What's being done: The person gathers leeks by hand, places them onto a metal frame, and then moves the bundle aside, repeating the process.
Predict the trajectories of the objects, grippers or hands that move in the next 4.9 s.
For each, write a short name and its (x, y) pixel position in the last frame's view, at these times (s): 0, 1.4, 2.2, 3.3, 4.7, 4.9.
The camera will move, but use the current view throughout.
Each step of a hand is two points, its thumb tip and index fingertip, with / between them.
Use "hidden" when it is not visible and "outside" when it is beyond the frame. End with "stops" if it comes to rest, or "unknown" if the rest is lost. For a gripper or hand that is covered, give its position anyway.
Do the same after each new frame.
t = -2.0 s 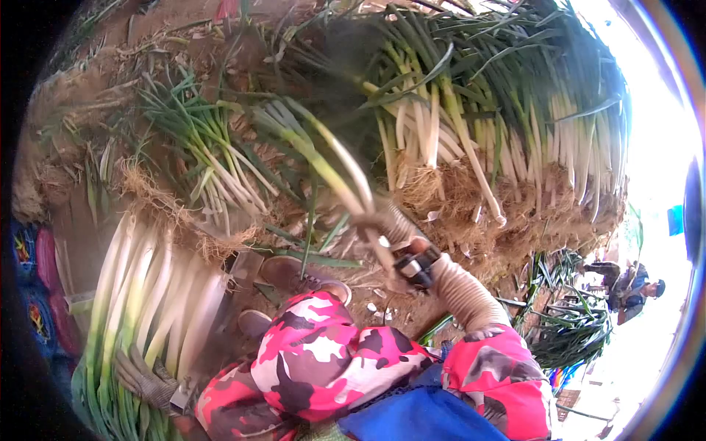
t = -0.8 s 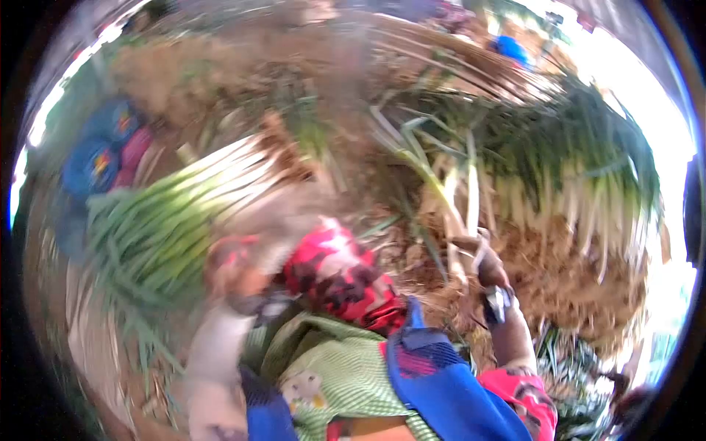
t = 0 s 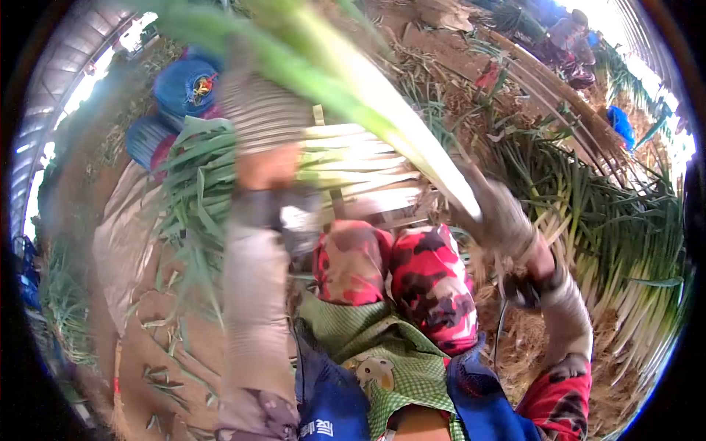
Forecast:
bunch of leeks: (370, 94) (325, 147) hidden hidden hidden hidden
bunch of leeks: hidden hidden (572, 228) (573, 230) (562, 265) (560, 233)
left hand: (241, 59)/(277, 33) (288, 151)/(289, 132) (282, 151)/(279, 131) (305, 159)/(295, 132) (534, 225)/(535, 223) (538, 327)/(543, 325)
right hand: (456, 205)/(450, 161) (355, 144)/(357, 124) (561, 270)/(565, 279) (564, 282)/(558, 274) (559, 391)/(561, 350) (577, 365)/(568, 335)

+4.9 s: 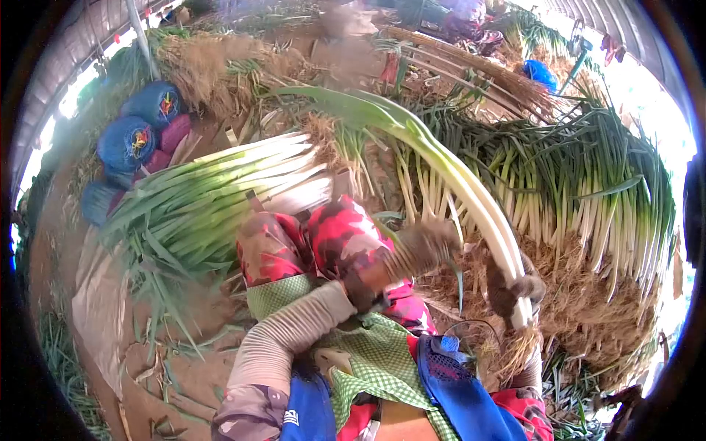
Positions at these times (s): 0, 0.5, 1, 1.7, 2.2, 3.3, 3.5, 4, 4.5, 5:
bunch of leeks: (441, 160) (385, 181) (199, 146) (248, 166) hidden hidden hidden hidden hidden hidden
bunch of leeks: hidden hidden hidden hidden (435, 161) (434, 176) (431, 170) (427, 171) (425, 172) (454, 141)
left hand: (451, 251)/(456, 247) (325, 124)/(360, 120) (112, 174)/(125, 161) (230, 178)/(214, 165) (222, 179)/(219, 162) (225, 178)/(219, 163) (223, 180)/(218, 164) (226, 179)/(219, 164) (230, 175)/(224, 160) (226, 178)/(219, 162)
right hand: (520, 277)/(498, 253) (468, 326)/(450, 265) (321, 144)/(311, 126) (301, 161)/(296, 154) (400, 187)/(399, 183) (429, 203)/(438, 200) (427, 199)/(435, 198) (418, 211)/(426, 209) (417, 210)/(424, 212) (470, 171)/(460, 170)

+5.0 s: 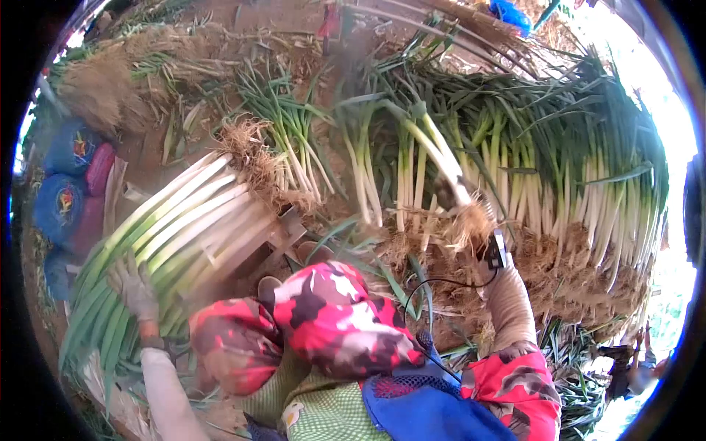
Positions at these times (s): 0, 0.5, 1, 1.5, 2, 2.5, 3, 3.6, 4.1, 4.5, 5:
bunch of leeks: (430, 138) (537, 309) (399, 362) (103, 371) (166, 299) (173, 294) stops
left hand: (141, 264)/(127, 247) (449, 353)/(457, 332) (320, 425)/(325, 342) unknown
right hand: (456, 184)/(440, 180) (560, 408)/(550, 379) (497, 440)/(498, 413) (348, 369)/(308, 349) (269, 216)/(256, 209) (240, 265)/(230, 267) (351, 235)/(343, 227) (401, 213)/(402, 207) (301, 172)/(282, 173) (356, 183)/(354, 173) (253, 243)/(242, 230)

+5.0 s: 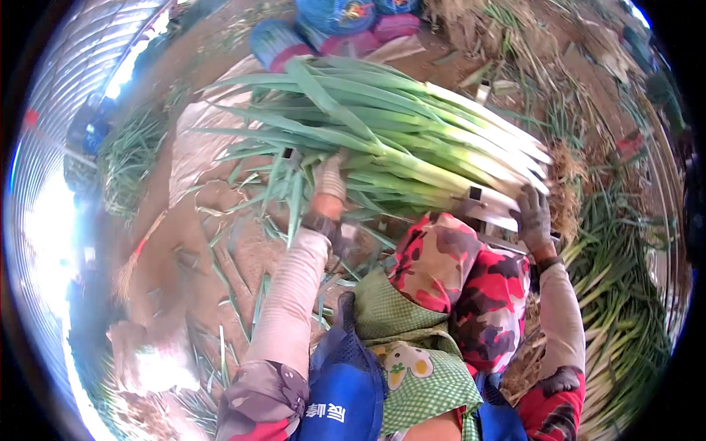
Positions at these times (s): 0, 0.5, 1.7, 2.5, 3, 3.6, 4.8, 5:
bunch of leeks: (567, 252) (567, 252) (567, 252) (567, 252) (567, 252) (570, 253) (635, 260) hidden
left hand: (342, 149)/(341, 146) (310, 193)/(320, 185) (321, 196)/(308, 185) (288, 134)/(285, 127) (374, 145)/(374, 126) (427, 176)/(413, 161) (435, 178)/(429, 171) (435, 179)/(429, 173)
right hand: (513, 212)/(519, 199) (518, 214)/(522, 199) (518, 215)/(523, 200) (519, 215)/(525, 202) (521, 217)/(526, 205) (549, 273)/(563, 281) (617, 330)/(617, 314) (654, 290)/(661, 264)

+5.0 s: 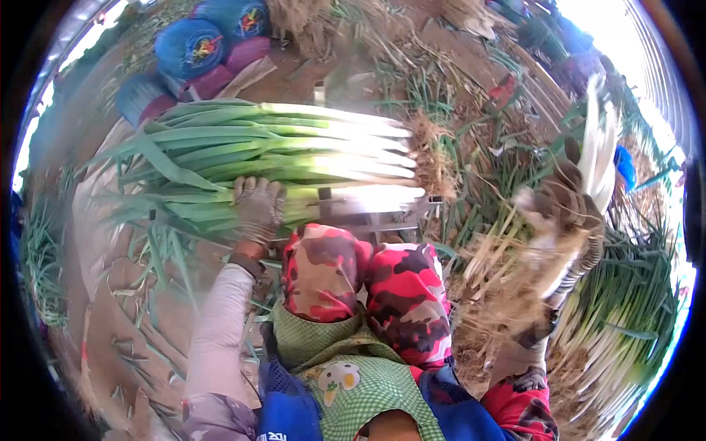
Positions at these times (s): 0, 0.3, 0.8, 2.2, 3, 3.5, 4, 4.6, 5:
bunch of leeks: (596, 138) (346, 80) (297, 163) (337, 160) (307, 161) hidden hidden hidden hidden
left hand: (284, 193)/(277, 189) (285, 194)/(277, 192) (295, 179)/(288, 159) (313, 169)/(303, 154) (297, 156)/(286, 127) (301, 163)/(288, 143) (306, 134)/(295, 98) (290, 160)/(286, 133) (281, 156)/(282, 128)
right hand: (559, 222)/(558, 191) (400, 155)/(391, 136) (405, 181)/(398, 161) (407, 152)/(419, 133) (399, 173)/(405, 157) (371, 153)/(375, 140) (377, 155)/(380, 145) (378, 170)/(373, 155) (459, 190)/(464, 173)

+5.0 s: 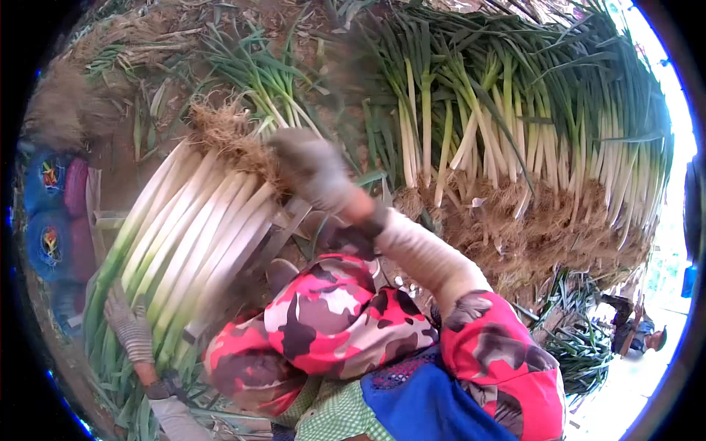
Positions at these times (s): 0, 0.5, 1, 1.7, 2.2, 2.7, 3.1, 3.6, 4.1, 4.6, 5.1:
single thin leek: (405, 121) (405, 121) (405, 121) (367, 91) (309, 103) (309, 103) (309, 103) hidden hidden hidden hidden
bunch of leeks: (422, 99) (422, 99) (412, 102) (400, 94) (400, 94) (396, 95) (388, 99) (340, 118) hidden (83, 293) (68, 304)
right hand: (286, 163)/(270, 140) (414, 149)/(423, 149) (407, 149)/(419, 140) (363, 114)/(366, 112) (333, 127)/(339, 115) (400, 142)/(410, 134) (387, 152)/(398, 145) (358, 153)/(355, 149) (149, 99)/(150, 76) (167, 196)/(152, 183) (174, 187)/(155, 180)

